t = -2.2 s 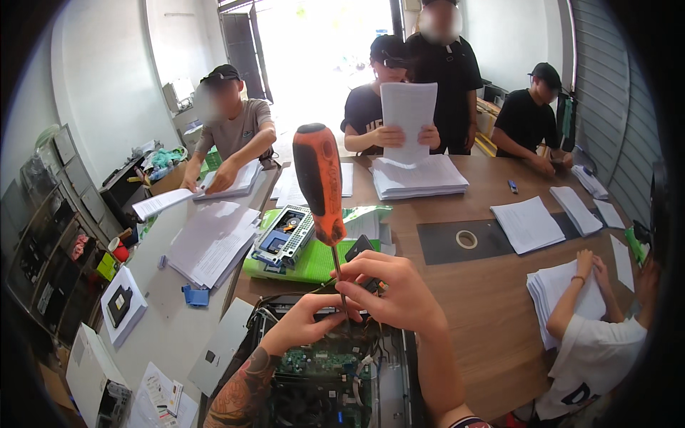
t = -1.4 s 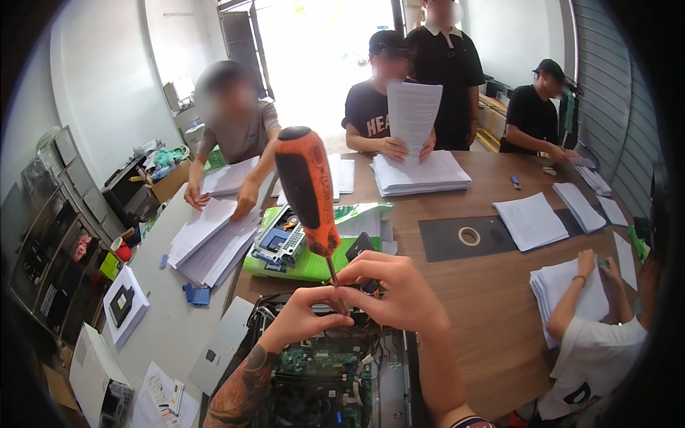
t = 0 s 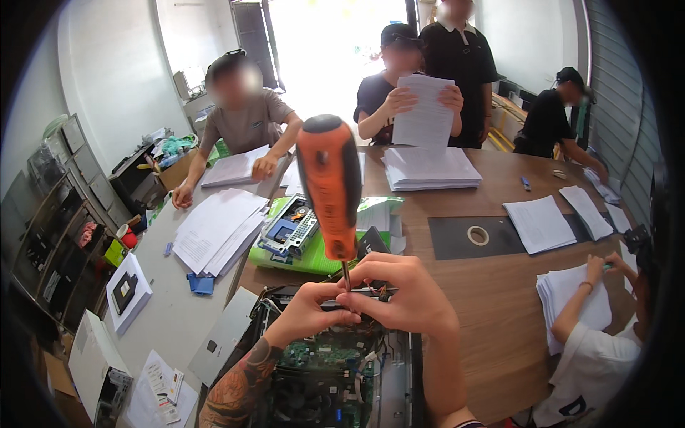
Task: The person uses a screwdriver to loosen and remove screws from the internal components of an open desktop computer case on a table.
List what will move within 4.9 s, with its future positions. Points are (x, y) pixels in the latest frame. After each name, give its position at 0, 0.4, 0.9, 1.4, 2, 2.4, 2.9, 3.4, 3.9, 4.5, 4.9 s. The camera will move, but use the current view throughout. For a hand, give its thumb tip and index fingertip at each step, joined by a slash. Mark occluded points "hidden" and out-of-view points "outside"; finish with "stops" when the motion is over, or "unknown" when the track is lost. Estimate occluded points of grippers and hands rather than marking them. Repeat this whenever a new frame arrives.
orange and black screwdriver: (336, 225) (364, 217) (368, 219) (362, 212) (385, 216) (373, 211) (367, 209) (364, 217) (398, 201) (375, 210) (318, 225)
left hand: (356, 316)/(355, 302) (354, 312)/(368, 304) (365, 320)/(367, 296) (365, 314)/(364, 299) (363, 314)/(365, 304) (363, 312)/(365, 304) (358, 310)/(367, 303) (344, 285)/(346, 290) (322, 284)/(344, 269) (318, 269)/(344, 294) (332, 283)/(340, 295)
right hand: (345, 301)/(347, 285) (352, 294)/(352, 281) (348, 295)/(352, 284) (354, 293)/(358, 281) (353, 295)/(355, 280) (358, 293)/(360, 278) (360, 285)/(362, 274) (351, 291)/(364, 281) (367, 274)/(361, 263) (364, 287)/(355, 274) (344, 296)/(343, 283)

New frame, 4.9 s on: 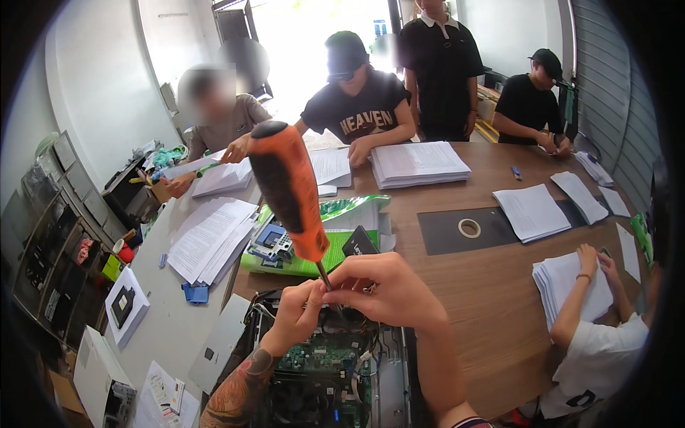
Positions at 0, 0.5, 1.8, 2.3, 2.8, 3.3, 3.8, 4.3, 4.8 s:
orange and black screwdriver: (302, 227) (316, 223) (346, 201) stops
left hand: (320, 284)/(330, 295) (312, 280)/(334, 294) (345, 303)/(348, 294) (343, 306)/(350, 291) (344, 305)/(349, 289) (346, 305)/(349, 292) (347, 307)/(349, 289) (347, 305)/(348, 294) (347, 305)/(349, 295)
right hand: (331, 296)/(329, 284) (337, 300)/(330, 287) (340, 281)/(345, 274) (340, 280)/(345, 275) (339, 281)/(346, 276) (337, 280)/(343, 275) (337, 280)/(345, 274) (337, 279)/(344, 273) (337, 274)/(345, 269)

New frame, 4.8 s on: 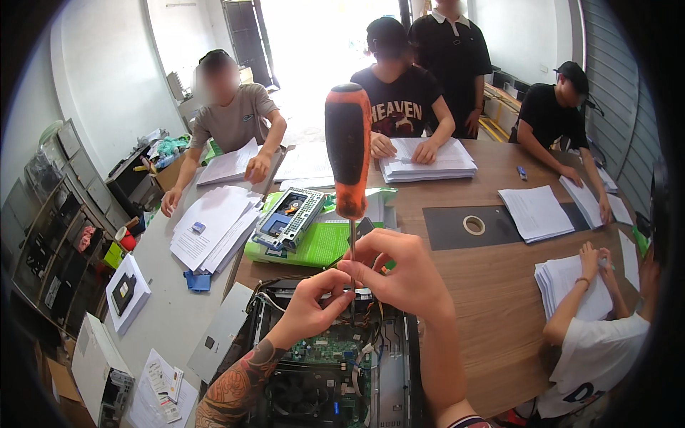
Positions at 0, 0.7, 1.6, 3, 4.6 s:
orange and black screwdriver: (350, 188) (352, 185) (368, 185) stops
left hand: (351, 297)/(354, 287) (317, 268)/(317, 258) (363, 337)/(324, 339) (356, 312)/(341, 331) (315, 269)/(332, 272)

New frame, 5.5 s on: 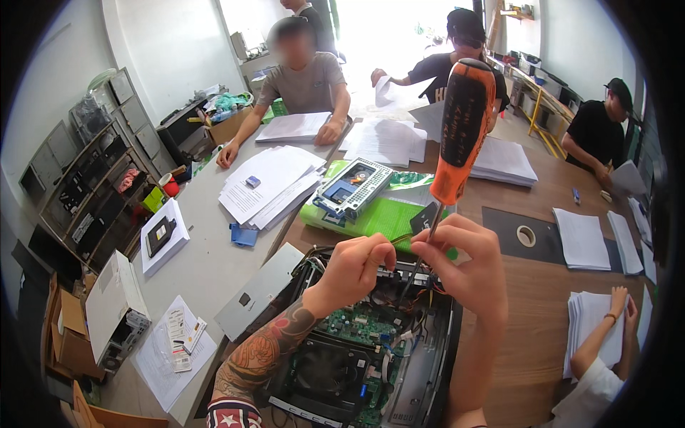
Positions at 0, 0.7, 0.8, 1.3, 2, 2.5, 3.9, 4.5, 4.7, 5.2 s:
orange and black screwdriver: (454, 173) (459, 173) (457, 172) (463, 173) (463, 173) (446, 172) (464, 183) (465, 198) (469, 183) (458, 198)
left hand: (389, 244)/(389, 262) (403, 256)/(410, 258) (402, 255)/(413, 242) (405, 257)/(417, 242) (403, 255)/(399, 268) (405, 254)/(405, 257) (406, 256)/(407, 259) unknown
right hand: (419, 249)/(424, 242) (421, 246)/(426, 241) (420, 246)/(425, 241) (424, 246)/(424, 240) (422, 247)/(421, 241) (421, 248)/(422, 246) (420, 257)/(421, 253) (416, 261)/(429, 255) (424, 254)/(424, 249) (424, 262)/(423, 254)

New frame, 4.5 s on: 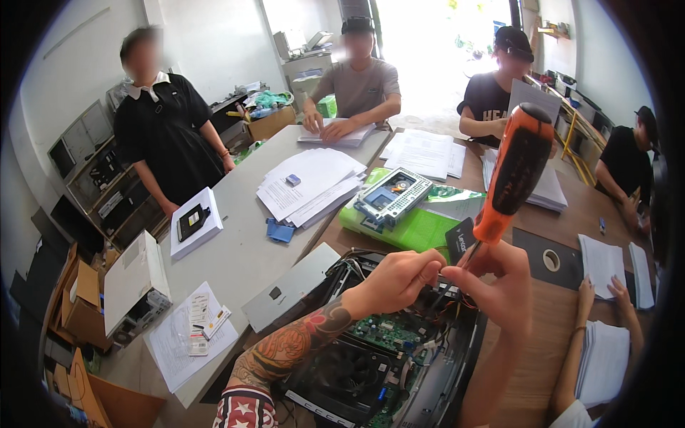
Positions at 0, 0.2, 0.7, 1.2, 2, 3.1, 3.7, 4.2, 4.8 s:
orange and black screwdriver: (499, 214) (503, 200) (493, 214) (512, 202) (502, 193) (498, 203) (495, 198) (486, 190) (472, 190)
right hand: (449, 270)/(461, 266) (456, 264)/(456, 260) (455, 272)/(455, 265) (463, 263)/(465, 261) (459, 255)/(461, 259) (455, 262)/(459, 263) (464, 262)/(456, 253) (457, 255)/(453, 247) (445, 261)/(445, 246)

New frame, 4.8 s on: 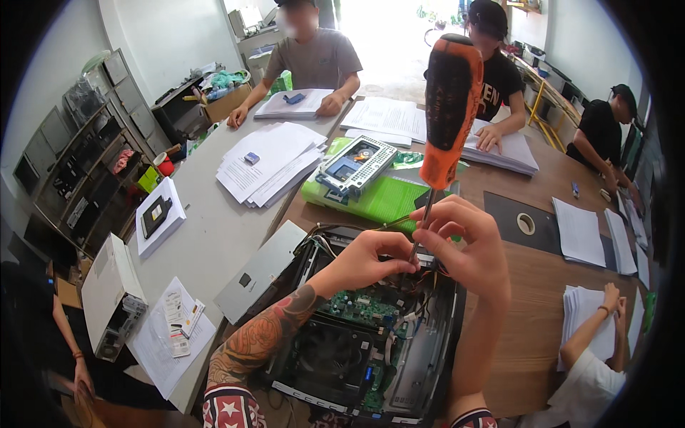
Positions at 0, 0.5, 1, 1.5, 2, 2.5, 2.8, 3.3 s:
orange and black screwdriver: (442, 156) (444, 158) (459, 159) (458, 156) (468, 156) (471, 159) (476, 159) (478, 159)
left hand: (409, 271)/(416, 260) (416, 275)/(407, 264) (416, 269)/(420, 266) (417, 269)/(418, 263) (398, 238)/(407, 245) (394, 228)/(403, 243) (396, 230)/(395, 255) (404, 234)/(393, 254)
right hand: (419, 233)/(417, 217) (414, 238)/(419, 228) (419, 234)/(423, 225) (425, 228)/(425, 221) (430, 228)/(430, 222) (431, 228)/(433, 224) (432, 228)/(434, 224) (434, 227)/(440, 226)

